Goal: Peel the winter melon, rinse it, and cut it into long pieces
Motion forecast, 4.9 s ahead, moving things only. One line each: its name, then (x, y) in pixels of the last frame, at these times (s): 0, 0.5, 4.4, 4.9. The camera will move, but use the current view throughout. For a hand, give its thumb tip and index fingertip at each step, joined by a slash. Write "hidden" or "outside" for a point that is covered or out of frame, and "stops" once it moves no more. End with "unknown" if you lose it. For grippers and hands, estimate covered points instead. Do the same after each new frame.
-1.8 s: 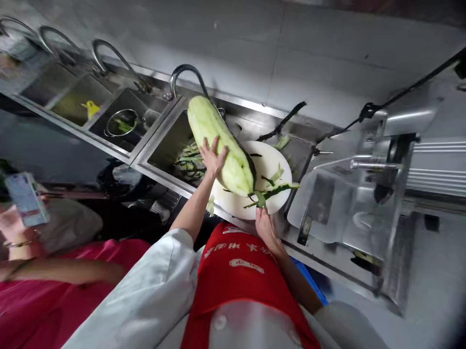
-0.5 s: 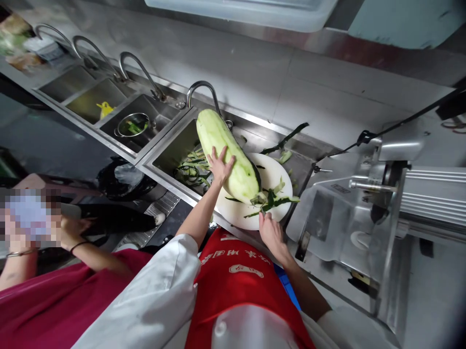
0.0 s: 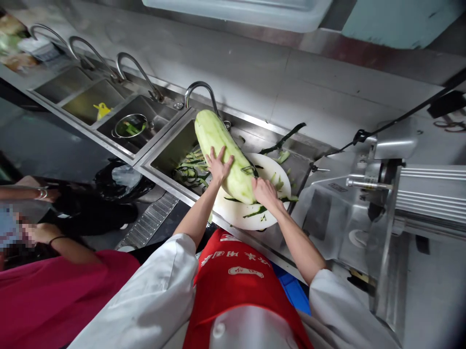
metal vegetable peeler: (254, 174) (257, 187) (289, 138) (283, 142)
right hand: (255, 179)/(258, 186) (259, 197)/(264, 203) (283, 141)/(285, 143) (281, 153)/(280, 149)

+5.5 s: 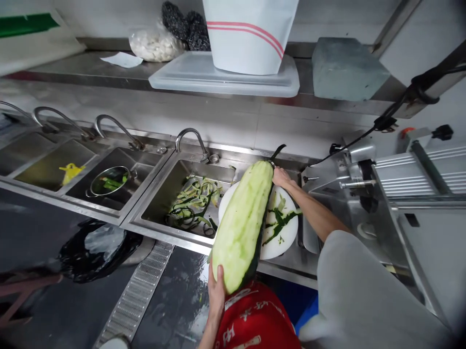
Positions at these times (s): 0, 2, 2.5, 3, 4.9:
large winter melon: (242, 226) (246, 217) (244, 217) (244, 215) (247, 226)
metal vegetable peeler: (273, 168) hidden (262, 195) (264, 234) (201, 339)
left hand: (219, 265)/(213, 258) (238, 254)/(222, 238) (241, 252)/(222, 235) (238, 249)/(223, 234) (263, 225)/(258, 232)

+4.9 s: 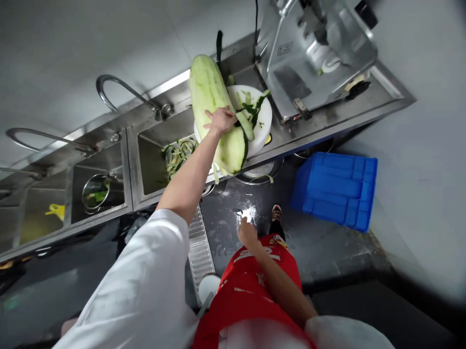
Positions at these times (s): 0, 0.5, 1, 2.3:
metal vegetable peeler: (240, 218) (282, 180) (245, 113) (211, 53)
long strip of melon peel: (244, 123) (164, 106) hidden hidden
left hand: (230, 105)/(233, 118) (137, 112)/(144, 124) (223, 144)/(210, 150) unknown
right hand: (242, 221)/(241, 214) (278, 188)/(277, 188) (241, 113)/(241, 118) (209, 60)/(208, 63)

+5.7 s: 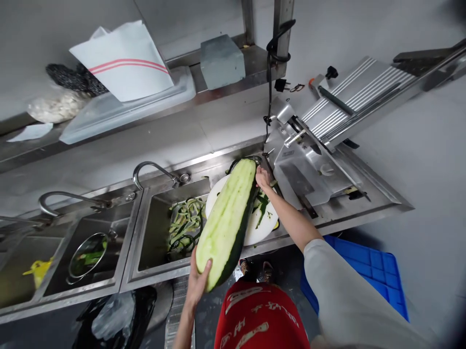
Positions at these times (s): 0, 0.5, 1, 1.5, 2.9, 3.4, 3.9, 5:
large winter melon: (227, 223) (245, 227) (240, 225) (240, 224) (239, 216) (233, 216) (237, 225) (230, 187)
metal vegetable peeler: (258, 166) (246, 164) (243, 165) (246, 171) (262, 219) (256, 233) (261, 239) (252, 210)
left hand: (212, 260)/(197, 248) (237, 198)/(223, 192) (229, 196)/(218, 191) (228, 193)/(218, 190) (241, 195)/(222, 186) (233, 195)/(220, 187) (238, 280)/(217, 253) (235, 212)/(220, 204)
right hand: (258, 166)/(255, 173) (244, 161)/(246, 170) (245, 166)/(246, 173) (246, 173)/(246, 179) (264, 224)/(262, 229) (258, 240)/(259, 243) (264, 244)/(260, 251) (252, 213)/(250, 220)

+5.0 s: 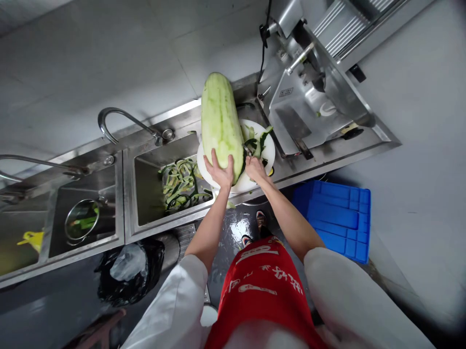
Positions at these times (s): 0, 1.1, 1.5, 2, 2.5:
metal vegetable peeler: (248, 154) (242, 172) (240, 177) (237, 183) (246, 151)
left hand: (230, 156)/(212, 150) (231, 148)/(227, 138) (228, 146)/(223, 138) stops

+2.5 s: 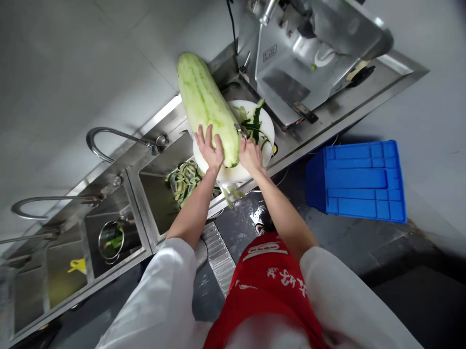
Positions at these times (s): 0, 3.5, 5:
metal vegetable peeler: (240, 133) (247, 117) (240, 111)
bunch of melon peel scraps: (254, 126) (264, 138) hidden
left hand: (216, 133)/(211, 125) (270, 146)/(257, 134) (212, 194)/(210, 189)
right hand: (242, 141)/(242, 148) (245, 126)/(246, 127) (237, 115)/(237, 114)

